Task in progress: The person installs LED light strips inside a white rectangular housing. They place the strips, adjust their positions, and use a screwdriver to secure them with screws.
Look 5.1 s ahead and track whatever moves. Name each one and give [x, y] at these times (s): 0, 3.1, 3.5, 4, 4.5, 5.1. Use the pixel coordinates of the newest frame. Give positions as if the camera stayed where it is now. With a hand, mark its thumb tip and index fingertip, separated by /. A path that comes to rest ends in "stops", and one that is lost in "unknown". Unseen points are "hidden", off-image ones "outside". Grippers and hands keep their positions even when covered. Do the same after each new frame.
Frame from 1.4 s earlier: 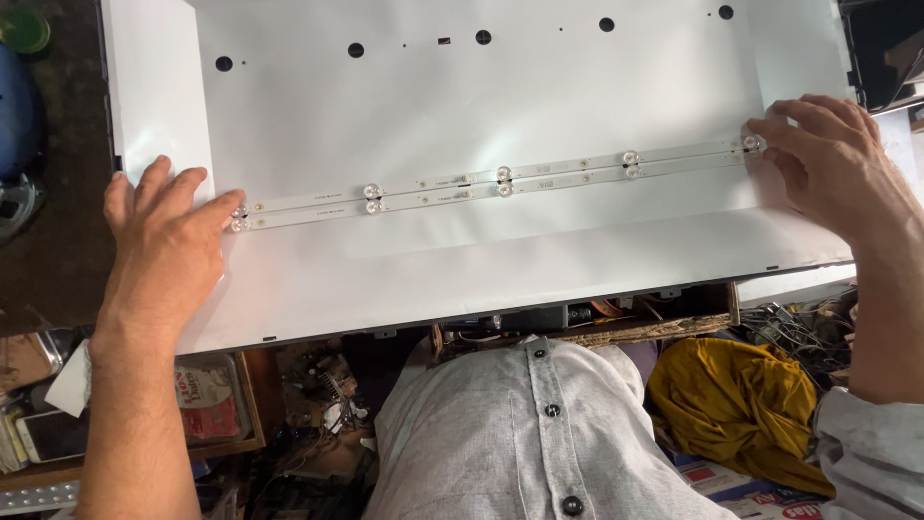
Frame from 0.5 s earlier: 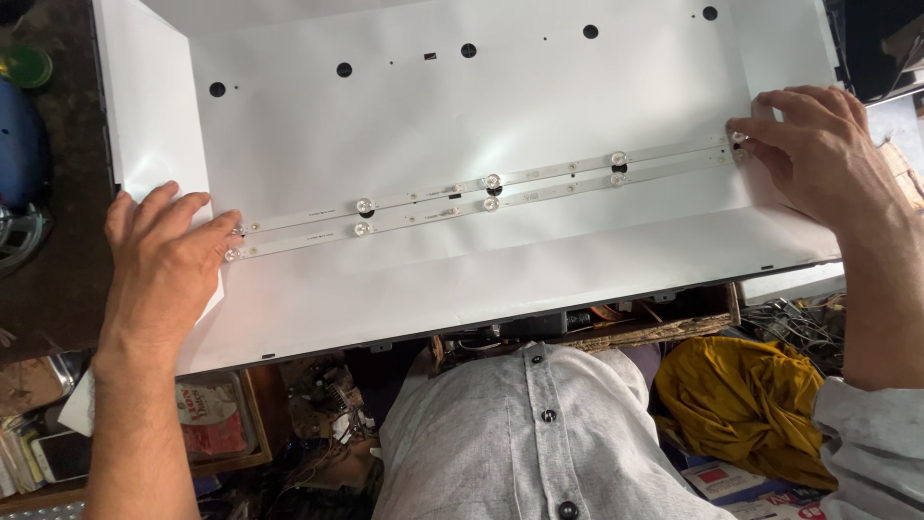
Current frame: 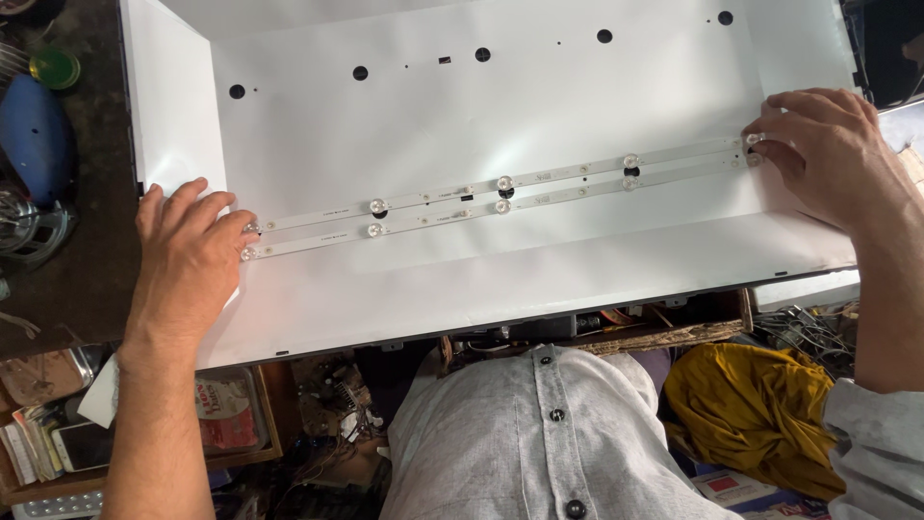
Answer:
white LED strip with five lenses: [505, 183] hidden [473, 169] [488, 145] [507, 168] [500, 175]
left hand: [252, 239]/[249, 226] [420, 291]/[414, 257] [348, 198]/[321, 150] [364, 209]/[350, 194] [387, 220]/[375, 199] [378, 232]/[362, 212]

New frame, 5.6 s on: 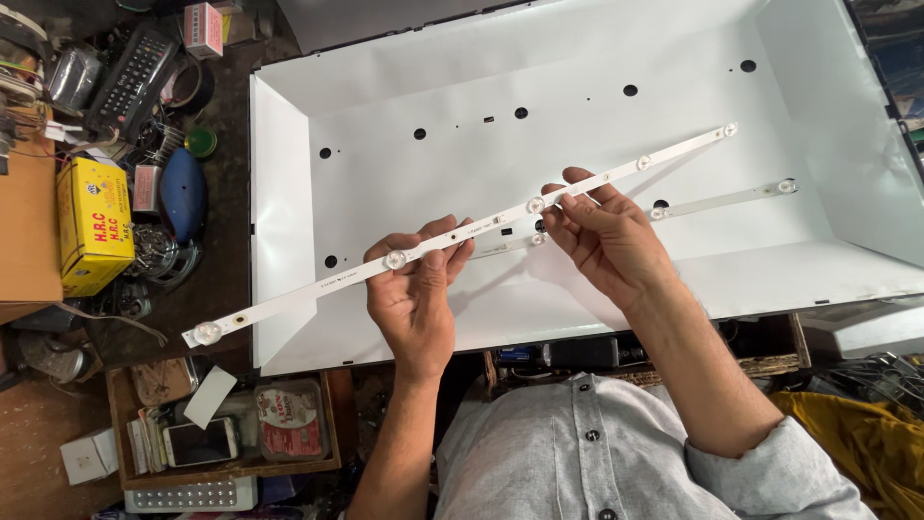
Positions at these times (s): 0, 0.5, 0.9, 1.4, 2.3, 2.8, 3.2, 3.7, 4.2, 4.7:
white LED strip with five lenses: [536, 205] [533, 200] [525, 199] [542, 199] [565, 183] [555, 171] [547, 174] [550, 172] [559, 175] [547, 184]
left hand: [432, 252]/[422, 236] [418, 241]/[411, 235] [412, 240]/[403, 220] [415, 244]/[409, 226] [395, 255]/[403, 241] [389, 260]/[400, 240] [381, 268]/[391, 244] [384, 262]/[389, 241] [393, 258]/[396, 239] [383, 259]/[387, 242]
right hand: [570, 198]/[568, 174] [576, 185]/[574, 183] [577, 188]/[567, 178] [591, 180]/[588, 176] [613, 182]/[622, 170] [393, 405]/[406, 352] [350, 436]/[402, 367] [452, 341]/[499, 315] [528, 259]/[572, 261] [608, 187]/[643, 208]

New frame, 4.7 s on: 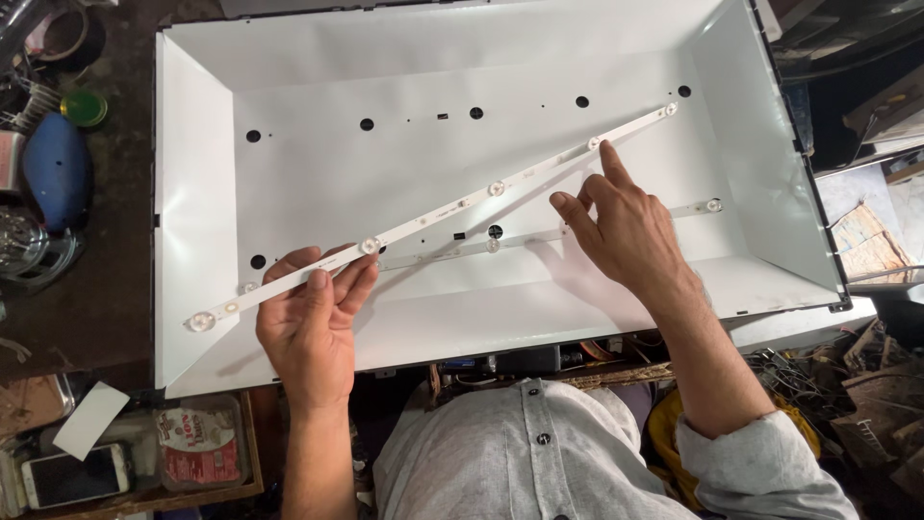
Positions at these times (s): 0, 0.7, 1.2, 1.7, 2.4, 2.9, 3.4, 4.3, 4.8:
white LED strip with five lenses: [495, 188] [484, 185] [487, 156] [472, 152] stops
white LED strip with five lenses: [492, 244] [492, 244] [492, 244] [492, 244] [492, 244] [479, 238] [478, 231] [463, 172] [465, 170]
left hand: [319, 270]/[322, 250] [306, 264]/[307, 245] [313, 203]/[326, 194] [264, 254]/[281, 244] [236, 296]/[234, 277] [245, 299]/[239, 279] [205, 293]/[198, 282] [17, 295]/[2, 267] [29, 287]/[18, 260]
right hand: [556, 195]/[587, 217] [616, 150]/[649, 177] [598, 304]/[593, 271] [710, 264]/[710, 236] [676, 199]/[682, 164] [712, 220]/[710, 187] [708, 204]/[717, 195] [671, 130]/[666, 123] [677, 132]/[673, 122]

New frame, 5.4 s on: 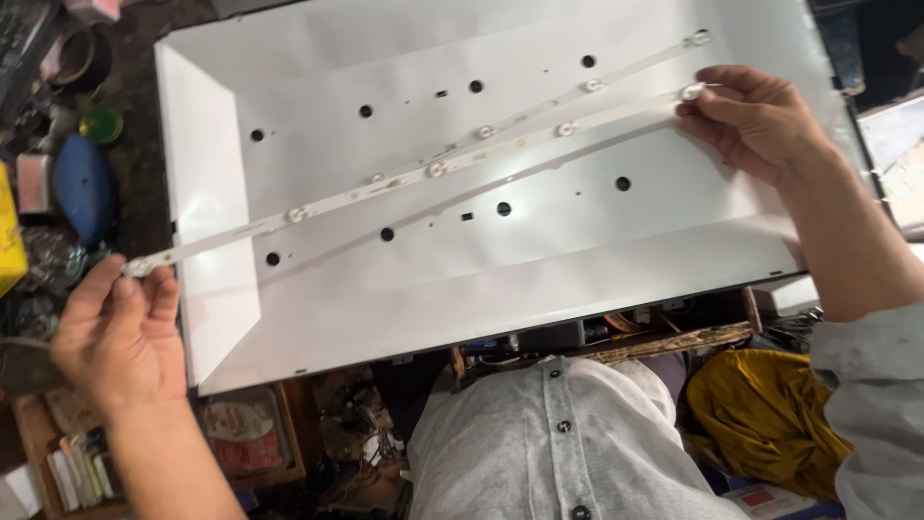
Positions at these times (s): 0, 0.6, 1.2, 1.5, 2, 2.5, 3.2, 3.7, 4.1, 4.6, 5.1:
white LED strip with five lenses: [436, 169] [436, 178] [444, 165] [446, 165] [458, 185] [493, 169] [509, 158] [505, 159] [506, 162] [519, 183] [521, 200]
left hand: [131, 280]/[122, 266] [115, 286]/[123, 276] [68, 294]/[92, 307] [66, 306]/[85, 318] [118, 310]/[118, 305] [223, 287]/[222, 272] [282, 259]/[273, 237] [292, 267]/[282, 254] [298, 248]/[287, 235] [353, 254]/[354, 243] [338, 225]/[337, 208]
right hand: [705, 93]/[697, 80] [701, 95]/[694, 89] [705, 82]/[694, 94] [711, 76]/[699, 95] [723, 83]/[715, 88] [689, 85]/[681, 80] [771, 81]/[780, 49] [714, 107]/[710, 80] [682, 90]/[672, 75] [630, 165]/[617, 157] [605, 105]/[582, 99]

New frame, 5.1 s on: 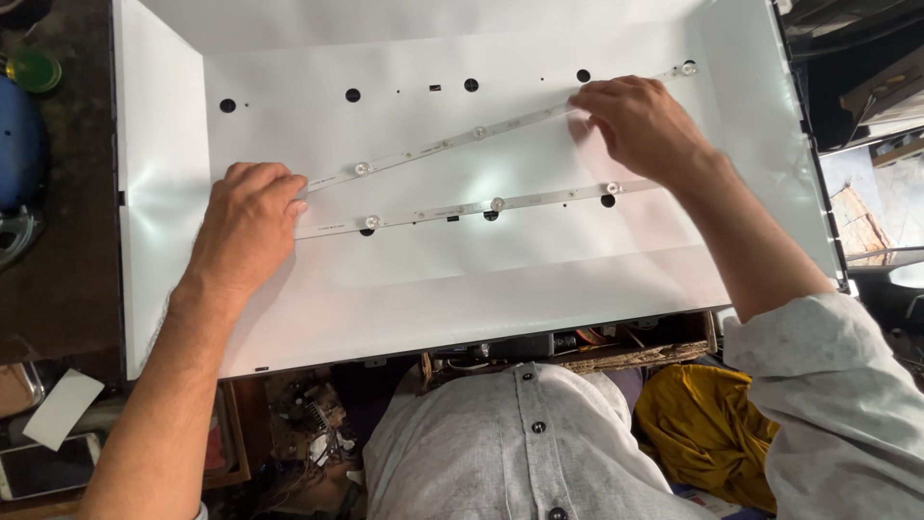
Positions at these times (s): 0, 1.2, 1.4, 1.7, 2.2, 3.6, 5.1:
white LED strip with five lenses: [479, 133] [490, 172] [488, 172] [480, 160] stops
left hand: [304, 204]/[305, 185] [287, 210]/[296, 201] [286, 209]/[297, 200] [276, 225]/[266, 210] [382, 377]/[368, 387] [422, 343]/[400, 328] [432, 196]/[422, 190]
right hand: [594, 112]/[573, 103] [604, 158]/[596, 156] [601, 159]/[593, 156] [632, 157]/[634, 140] [655, 324]/[665, 360] [630, 308]/[654, 285] [640, 290]/[649, 306]

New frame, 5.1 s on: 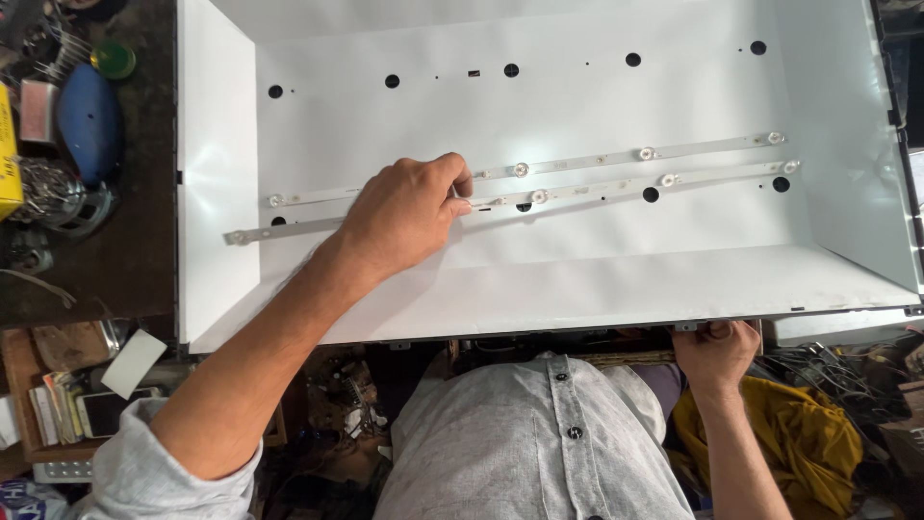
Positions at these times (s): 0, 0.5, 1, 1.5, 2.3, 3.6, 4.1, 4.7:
white LED strip with five lenses: [540, 196] [560, 171] [565, 166] [550, 210] [531, 185] stops
left hand: [469, 205]/[460, 198] [480, 179]/[485, 181] [486, 178]/[485, 177] [479, 232]/[481, 220] [479, 263]/[461, 207] [480, 233]/[468, 200] [474, 233]/[463, 202] [472, 231]/[460, 200]
right hand: [688, 311]/[697, 328] [684, 312]/[694, 324] [683, 310]/[695, 323] [711, 338]/[722, 389] [643, 343]/[631, 291] [884, 324]/[902, 308] [842, 314]/[855, 294] [653, 367]/[636, 349]

